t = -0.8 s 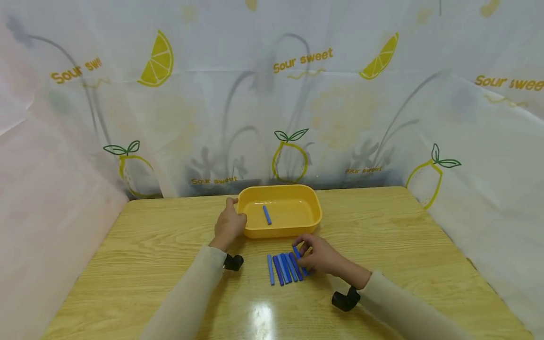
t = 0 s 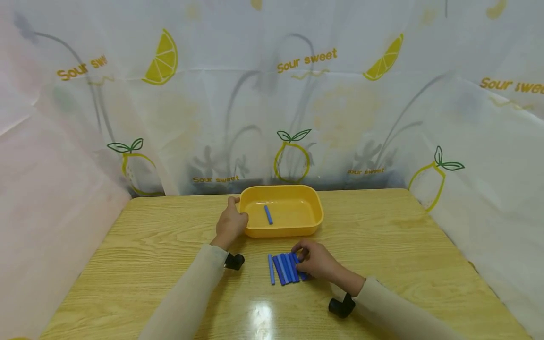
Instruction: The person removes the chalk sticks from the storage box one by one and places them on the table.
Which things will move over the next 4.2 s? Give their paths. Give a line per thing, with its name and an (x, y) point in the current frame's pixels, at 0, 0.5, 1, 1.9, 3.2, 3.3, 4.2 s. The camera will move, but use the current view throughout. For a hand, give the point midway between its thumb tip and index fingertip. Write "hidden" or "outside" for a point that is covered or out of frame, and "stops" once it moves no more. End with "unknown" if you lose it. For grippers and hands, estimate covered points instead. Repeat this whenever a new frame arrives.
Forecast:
right hand: (290, 262) (284, 252) (284, 243) (272, 210) (261, 213) (261, 213) (261, 207)

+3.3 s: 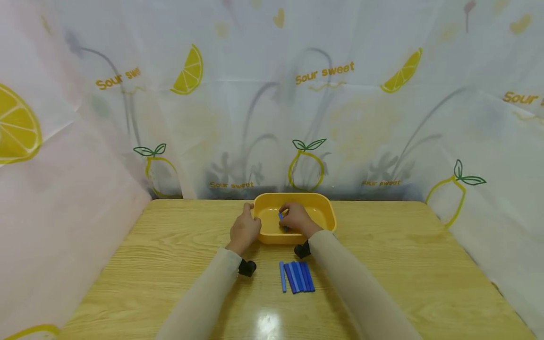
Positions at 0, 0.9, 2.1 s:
light blue chalk stick: (282, 219) (283, 215) (313, 220)
right hand: (275, 218) (274, 213) (305, 214)

